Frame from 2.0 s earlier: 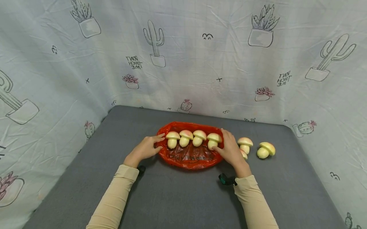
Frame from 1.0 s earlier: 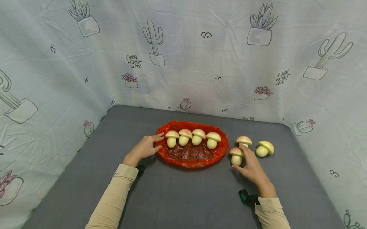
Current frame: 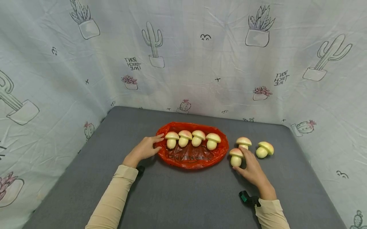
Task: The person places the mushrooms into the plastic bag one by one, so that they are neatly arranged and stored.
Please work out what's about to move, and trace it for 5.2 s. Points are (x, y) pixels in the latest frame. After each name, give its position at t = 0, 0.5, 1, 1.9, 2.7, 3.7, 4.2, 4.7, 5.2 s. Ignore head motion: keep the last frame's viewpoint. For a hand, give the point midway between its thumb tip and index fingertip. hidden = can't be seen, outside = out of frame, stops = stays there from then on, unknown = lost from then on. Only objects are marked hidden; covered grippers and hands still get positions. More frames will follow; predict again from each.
pink-capped toy mushroom: (236, 156) (235, 154) (224, 148) (186, 149) (179, 152) stops
right hand: (236, 158) (234, 156) (222, 150) (184, 148) (176, 152) (208, 145) (245, 144) (265, 147) (266, 149)

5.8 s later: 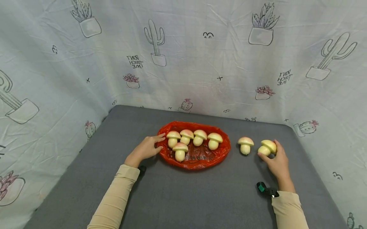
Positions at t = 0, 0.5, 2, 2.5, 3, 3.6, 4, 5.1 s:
yellow-capped toy mushroom: (267, 148) (255, 145) (196, 151) stops
right hand: (268, 147) (254, 146) (193, 149) (191, 152) (191, 152) (196, 148) (217, 138) (247, 143)

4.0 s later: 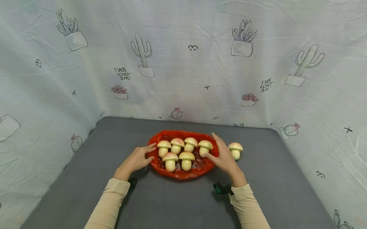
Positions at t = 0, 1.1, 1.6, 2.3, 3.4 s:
pink-capped toy mushroom: (235, 151) (235, 151) (236, 151) (231, 147) (201, 161)
right hand: (207, 144) (236, 148) (236, 151) (230, 148) (201, 160)

